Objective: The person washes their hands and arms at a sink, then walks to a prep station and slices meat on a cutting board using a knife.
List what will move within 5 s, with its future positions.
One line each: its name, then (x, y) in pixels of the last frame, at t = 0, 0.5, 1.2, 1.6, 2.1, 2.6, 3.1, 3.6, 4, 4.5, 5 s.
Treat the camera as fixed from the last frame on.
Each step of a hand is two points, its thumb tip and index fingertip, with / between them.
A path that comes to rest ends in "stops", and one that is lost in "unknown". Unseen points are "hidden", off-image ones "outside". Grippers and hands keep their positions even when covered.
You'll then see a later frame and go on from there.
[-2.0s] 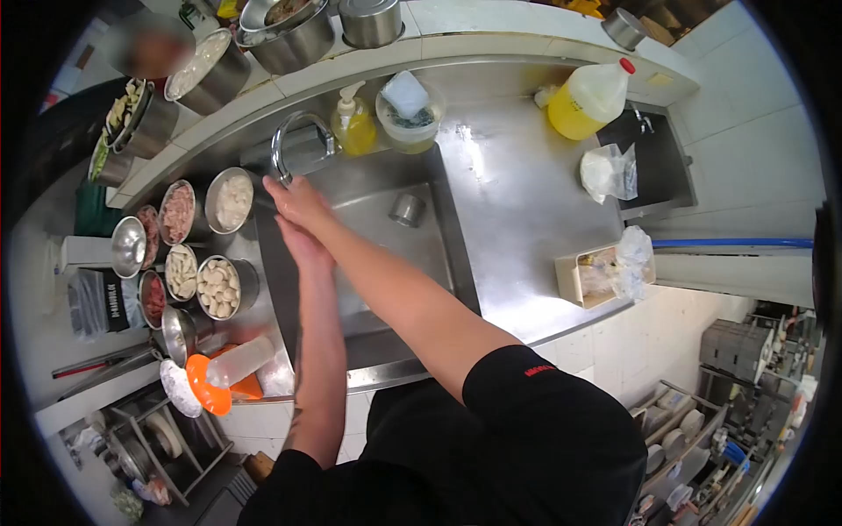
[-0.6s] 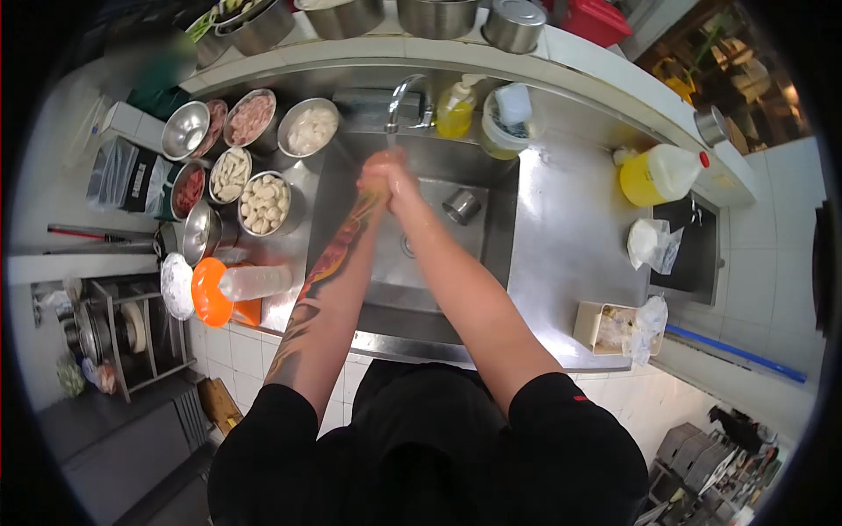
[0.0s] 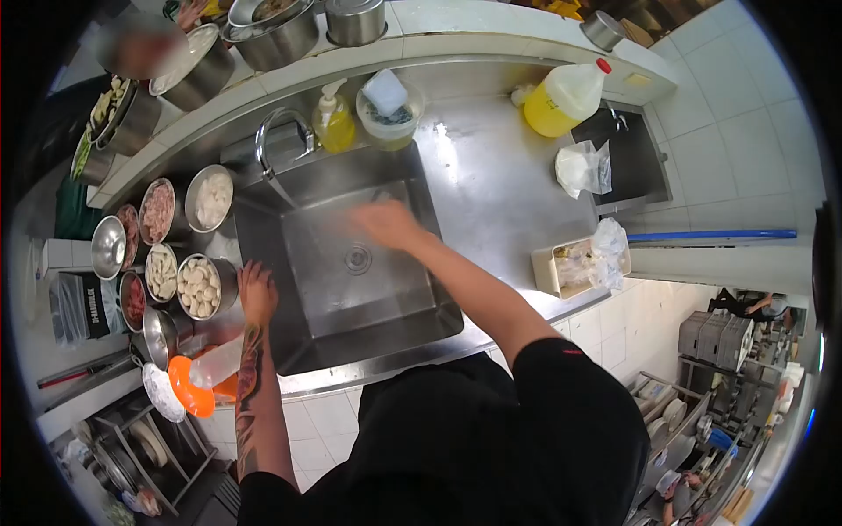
left hand: (269, 278)/(267, 266) (277, 276)/(274, 271) (279, 273)/(274, 272) (280, 271)/(274, 271) (278, 272)/(273, 272) (277, 273)/(272, 274) (274, 274)/(269, 276) (277, 273)/(270, 276) (277, 271)/(272, 273) (275, 196)/(287, 181) (327, 222)/(343, 217)
right hand: (359, 213)/(357, 216) (445, 168)/(468, 143) (475, 123)/(496, 105) (421, 169)/(423, 143) (497, 159)/(522, 147) (335, 233)/(339, 220) (287, 171)/(285, 196) (279, 189)/(284, 213) (296, 191)/(290, 201) (295, 167)/(287, 181) (248, 176)/(267, 188)

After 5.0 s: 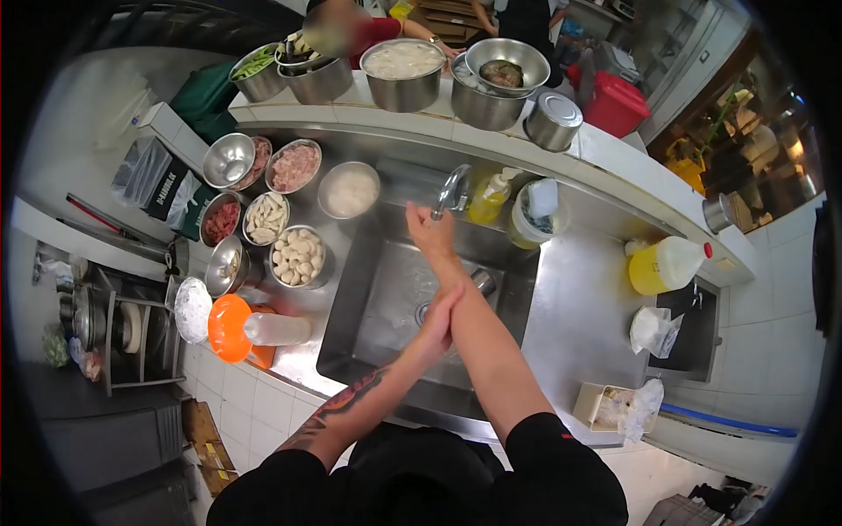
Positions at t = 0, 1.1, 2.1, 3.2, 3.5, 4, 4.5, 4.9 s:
left hand: (456, 280)/(465, 282) (438, 213)/(432, 215) (365, 251)/(357, 232) (363, 261)/(360, 250) (369, 259)/(364, 247) (374, 257)/(367, 245) (380, 258)/(371, 238) (378, 258)/(370, 237)
right hand: (410, 200)/(416, 220) (443, 230)/(422, 227) (429, 215)/(411, 223) (427, 227)/(430, 250) (510, 255)/(505, 261) (652, 209)/(666, 215) (618, 210)/(628, 198) (622, 207)/(624, 198)

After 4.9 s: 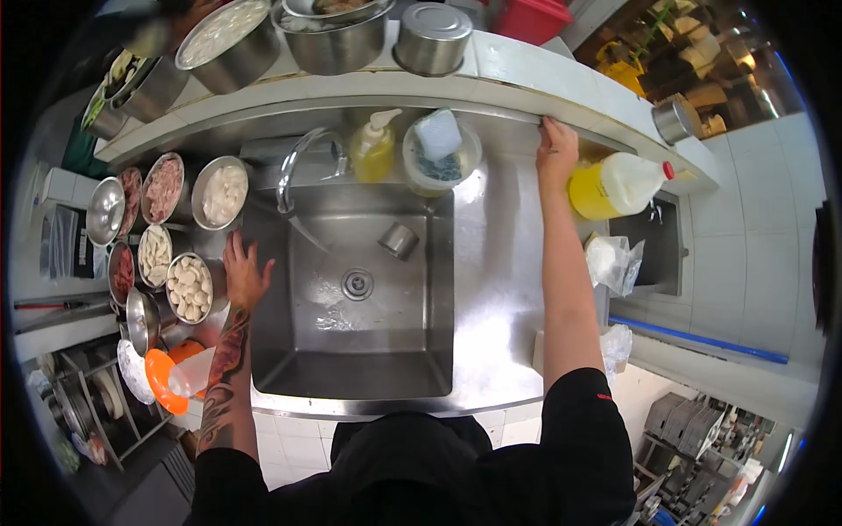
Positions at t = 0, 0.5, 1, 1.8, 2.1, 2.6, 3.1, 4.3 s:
light blue sponge: (438, 134) (438, 134) (438, 134) (438, 134) (438, 134) (438, 134) (435, 128) (435, 151)
small crumpled plastic wad: (572, 168) (572, 168) (572, 168) (572, 168) (572, 168) (572, 168) (572, 168) (490, 234)
right hand: (550, 127)/(550, 116) (486, 224)/(481, 224) (635, 341)/(635, 333) (450, 233)/(446, 239) (311, 235)/(308, 241) (307, 230)/(319, 232) (428, 142)/(451, 121) (496, 239)/(502, 231)

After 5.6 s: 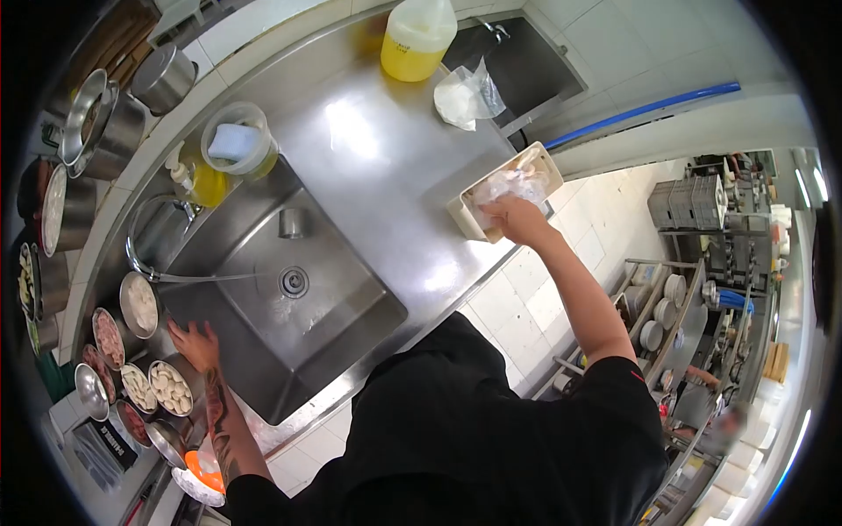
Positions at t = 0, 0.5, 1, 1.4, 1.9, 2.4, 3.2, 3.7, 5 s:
clear round plastic tub: (239, 141) (239, 141) (239, 141) (239, 141) (239, 141) (239, 141) (239, 141) (239, 141) (280, 329)
light blue sponge: (233, 142) (233, 142) (233, 142) (233, 142) (233, 142) (233, 142) (233, 142) (233, 142) (273, 326)
left hand: (202, 321)/(192, 319) (201, 321)/(190, 319) (198, 320)/(188, 320) (198, 321)/(188, 322) (198, 319)/(188, 320) (199, 318)/(188, 316) (199, 318)/(188, 316) (260, 304)/(248, 291) (279, 359)/(265, 354)
right hand: (493, 219)/(484, 208) (488, 206)/(477, 201) (353, 182)/(354, 192) (190, 274)/(195, 288) (195, 244)/(217, 246) outside/(382, 1) (350, 14)/(358, 33) (373, 1)/(364, 19) (349, 82)/(364, 66)

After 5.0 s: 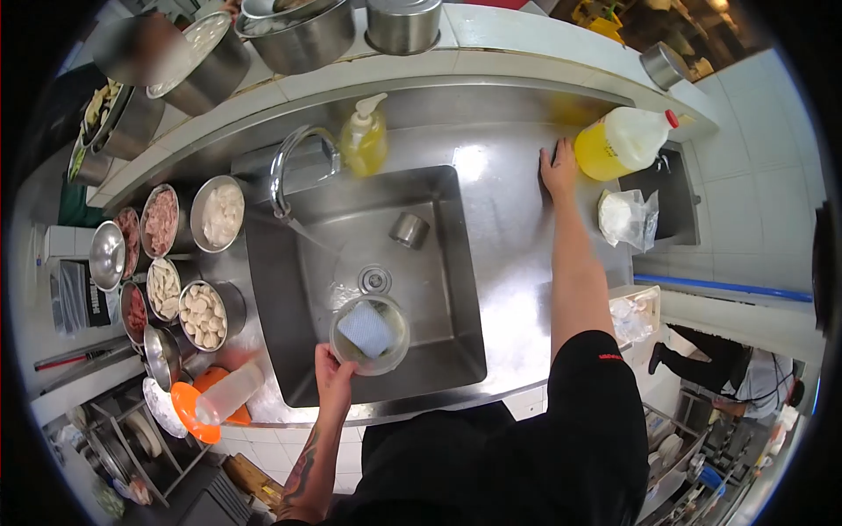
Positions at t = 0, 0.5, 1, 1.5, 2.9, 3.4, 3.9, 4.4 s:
clear round plastic tub: (370, 334) (371, 354) (357, 371) (348, 361) (347, 358) (359, 360) (354, 364) (347, 365)
light blue sponge: (366, 329) (367, 351) (353, 367) (341, 358) (342, 357) (356, 358) (350, 362) (342, 364)
left hand: (353, 361)/(340, 348) (356, 380)/(344, 366) (344, 398)/(333, 384) (337, 381)/(324, 376) (337, 380)/(326, 374) (348, 382)/(336, 376) (343, 384)/(332, 377) (336, 385)/(324, 378)
right hand: (541, 141)/(557, 134) (394, 189)/(399, 162) (429, 210)/(438, 180) (309, 190)/(306, 215) (466, 75)/(485, 97) (524, 145)/(539, 136) (313, 210)/(305, 221) (435, 129)/(435, 131)

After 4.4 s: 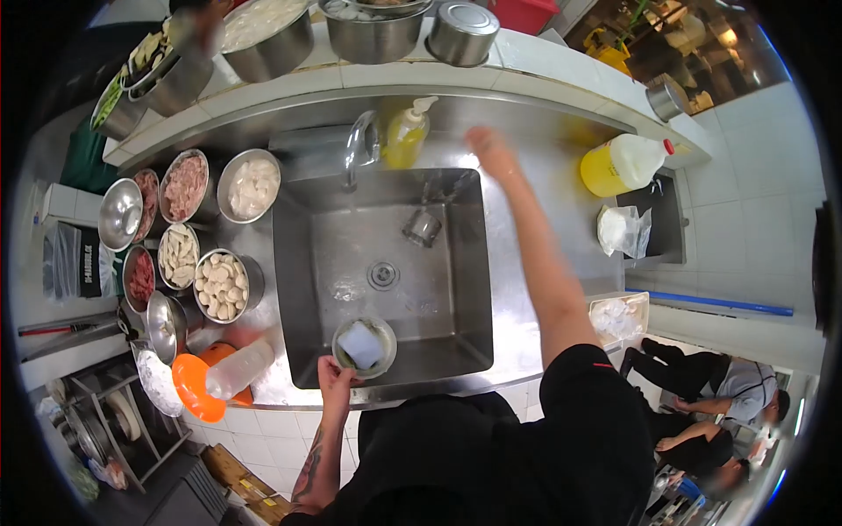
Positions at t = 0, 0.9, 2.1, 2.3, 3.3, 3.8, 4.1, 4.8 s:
right hand: (470, 135)/(468, 137) (491, 123)/(503, 90) (360, 188)/(348, 195) (349, 186)/(339, 195) (375, 176)/(359, 181) (362, 189)/(352, 193) (468, 83)/(451, 82) (452, 86)/(452, 103)

